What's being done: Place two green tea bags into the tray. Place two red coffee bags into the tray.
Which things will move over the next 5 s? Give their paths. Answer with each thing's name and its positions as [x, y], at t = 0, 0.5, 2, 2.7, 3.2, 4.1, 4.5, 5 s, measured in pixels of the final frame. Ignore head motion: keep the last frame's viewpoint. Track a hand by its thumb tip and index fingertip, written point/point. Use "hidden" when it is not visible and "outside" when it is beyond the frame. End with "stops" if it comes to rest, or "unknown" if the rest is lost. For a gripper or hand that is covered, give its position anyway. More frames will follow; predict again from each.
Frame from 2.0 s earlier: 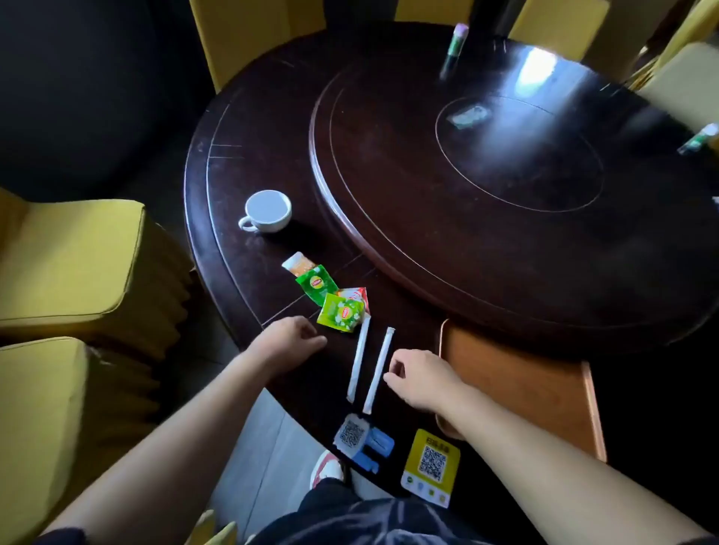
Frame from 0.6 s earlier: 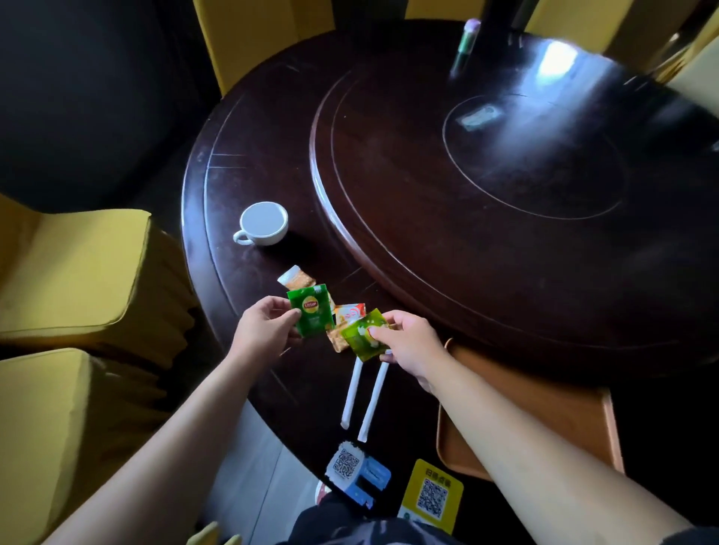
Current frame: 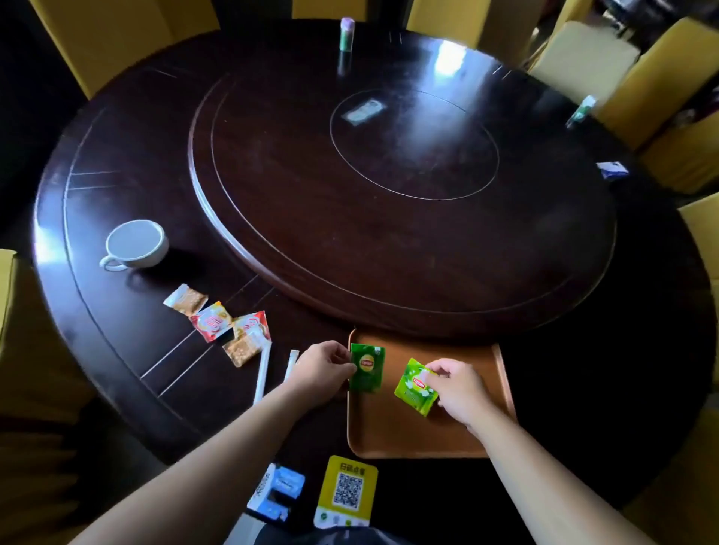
dark green tea bag: [365, 367] [380, 370] [375, 351] stops
light green tea bag: [419, 385] [422, 371] [409, 354] stops
red coffee creamer packet: [211, 321] [211, 321] [211, 321] [211, 321] [211, 321] [209, 316] [215, 323] [336, 374]
red coffee creamer packet: [252, 326] [252, 326] [252, 326] [252, 326] [252, 326] [250, 325] [276, 308] [395, 376]
left hand: [352, 369]/[350, 366] [372, 367]/[362, 361] [398, 389]/[389, 364] [247, 375]/[236, 375] [200, 331]/[188, 338] [207, 324]/[191, 324] [209, 329]/[201, 327] [335, 370]/[332, 365]
right hand: [420, 378]/[420, 377] [429, 363]/[426, 350] [417, 371]/[416, 355] [326, 364]/[333, 363] [262, 326]/[256, 320] [247, 317]/[249, 322] [281, 301]/[277, 300] [401, 368]/[391, 361]

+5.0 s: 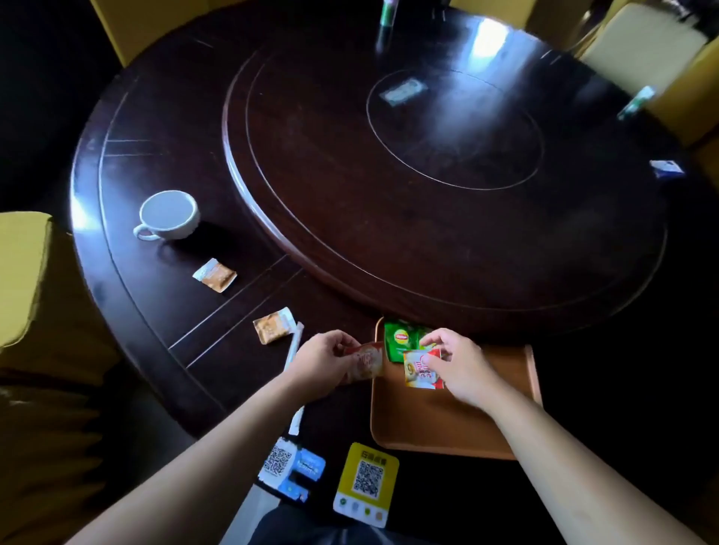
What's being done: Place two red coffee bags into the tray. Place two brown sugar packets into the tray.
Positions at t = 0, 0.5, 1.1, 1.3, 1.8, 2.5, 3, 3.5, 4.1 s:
red coffee creamer packet: [363, 362] [403, 393] [399, 388] [402, 380] stops
red coffee creamer packet: [424, 369] [444, 394] [439, 389] [439, 384] [437, 383] hidden hidden hidden hidden
left hand: [363, 358]/[360, 352] [404, 387]/[399, 377] [419, 427]/[421, 405] [420, 426]/[425, 396] [422, 424]/[426, 390] [340, 384]/[330, 375] [219, 321]/[207, 321] [223, 282]/[192, 272] [226, 283]/[219, 287]
right hand: [430, 361]/[422, 353] [443, 387]/[431, 369] [446, 404]/[441, 385] [451, 398]/[442, 380] [448, 395]/[440, 374] [411, 367]/[417, 363] [299, 336]/[302, 324] [266, 331]/[266, 305] [278, 319]/[281, 322]

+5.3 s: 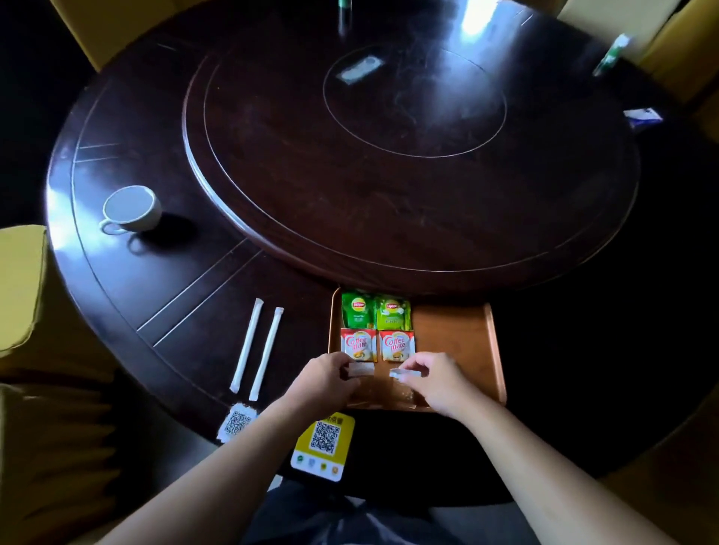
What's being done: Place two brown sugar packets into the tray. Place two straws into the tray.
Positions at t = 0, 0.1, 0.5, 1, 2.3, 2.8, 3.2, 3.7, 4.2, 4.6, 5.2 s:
white wrapped straw: [246, 345] [246, 345] [246, 345] [246, 345] [244, 345] [240, 339] [243, 340] [265, 332] [423, 339] [444, 348] [441, 349]
white wrapped straw: [266, 354] [266, 354] [266, 354] [266, 354] [266, 354] [262, 359] [265, 370] [321, 326] [461, 349] [468, 350] [469, 352]
left hand: [357, 380]/[355, 370] [359, 382]/[355, 366] [367, 403]/[366, 383] [381, 418]/[379, 385] [250, 354]/[232, 345] [230, 346]/[229, 349] [235, 351]/[233, 348] [268, 345]/[264, 340] [424, 351]/[426, 347] [442, 348]/[442, 349] [451, 374]/[447, 334]
right hand: [399, 378]/[400, 377] [394, 380]/[393, 375] [395, 389]/[390, 373] [399, 392]/[391, 379] [268, 353]/[257, 344] [273, 345]/[264, 346] [285, 353]/[282, 359] [341, 331]/[333, 327] [458, 352]/[463, 344] [468, 351]/[470, 347] [468, 366]/[465, 335]

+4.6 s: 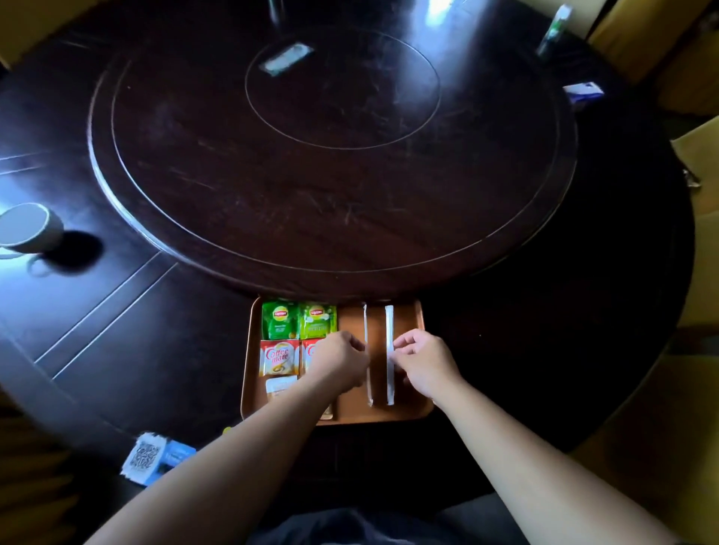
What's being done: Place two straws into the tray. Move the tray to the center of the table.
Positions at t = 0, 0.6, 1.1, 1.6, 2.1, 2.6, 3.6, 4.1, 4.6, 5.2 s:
white wrapped straw: [367, 354] [366, 355] [370, 356] [357, 214] stops
white wrapped straw: [390, 355] [394, 356] [395, 357] [379, 218] stops
brown rectangular tray: [337, 361] [337, 361] [337, 361] [337, 361] [339, 358] [327, 379] [312, 234] [328, 210] stops
left hand: [363, 355]/[364, 355] [374, 381]/[371, 338] [379, 380]/[376, 338] [310, 343]/[299, 323] [250, 350]/[246, 338] [231, 369]/[234, 360] [225, 216]/[226, 219] [251, 194]/[253, 197] [249, 203]/[252, 209] [155, 301]/[153, 300]
right hand: [392, 355]/[394, 351] [393, 371]/[392, 338] [395, 369]/[393, 338] [410, 349]/[410, 337] [422, 351]/[427, 335] [419, 377]/[418, 368] [396, 228]/[395, 225] [399, 213]/[406, 204] [393, 217]/[398, 213] [246, 291]/[253, 296]

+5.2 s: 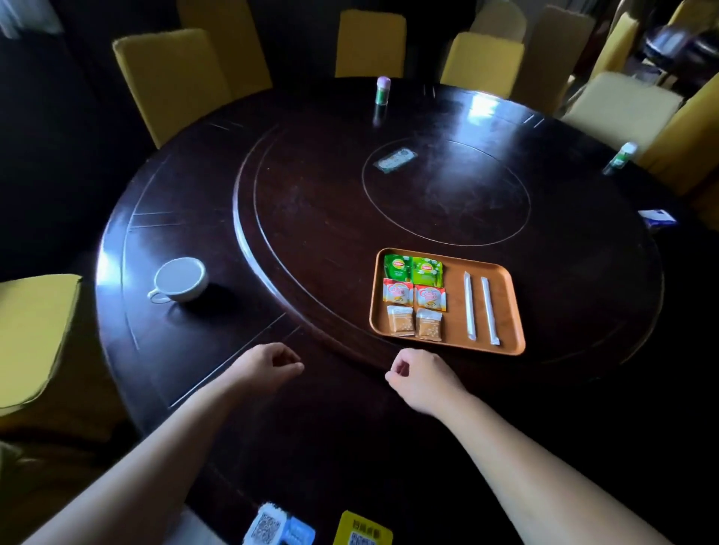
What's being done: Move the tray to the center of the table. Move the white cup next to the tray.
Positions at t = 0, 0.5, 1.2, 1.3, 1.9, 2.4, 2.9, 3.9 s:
white cup: [181, 280] [181, 280] [183, 276] [183, 278] [280, 262] [348, 266] [356, 263] [353, 264]
left hand: [301, 369]/[297, 367] [158, 340]/[144, 332] [198, 296]/[166, 264] [197, 297]/[167, 266] [294, 283]/[272, 244] [361, 290]/[337, 251] [349, 287]/[338, 249] [325, 284]/[316, 271]
right hand: [390, 373]/[396, 379] [284, 363]/[292, 362] [285, 342]/[290, 312] [287, 344]/[290, 308] [331, 365]/[339, 331] [349, 374]/[361, 339] [352, 371]/[364, 335] [359, 386]/[366, 332]

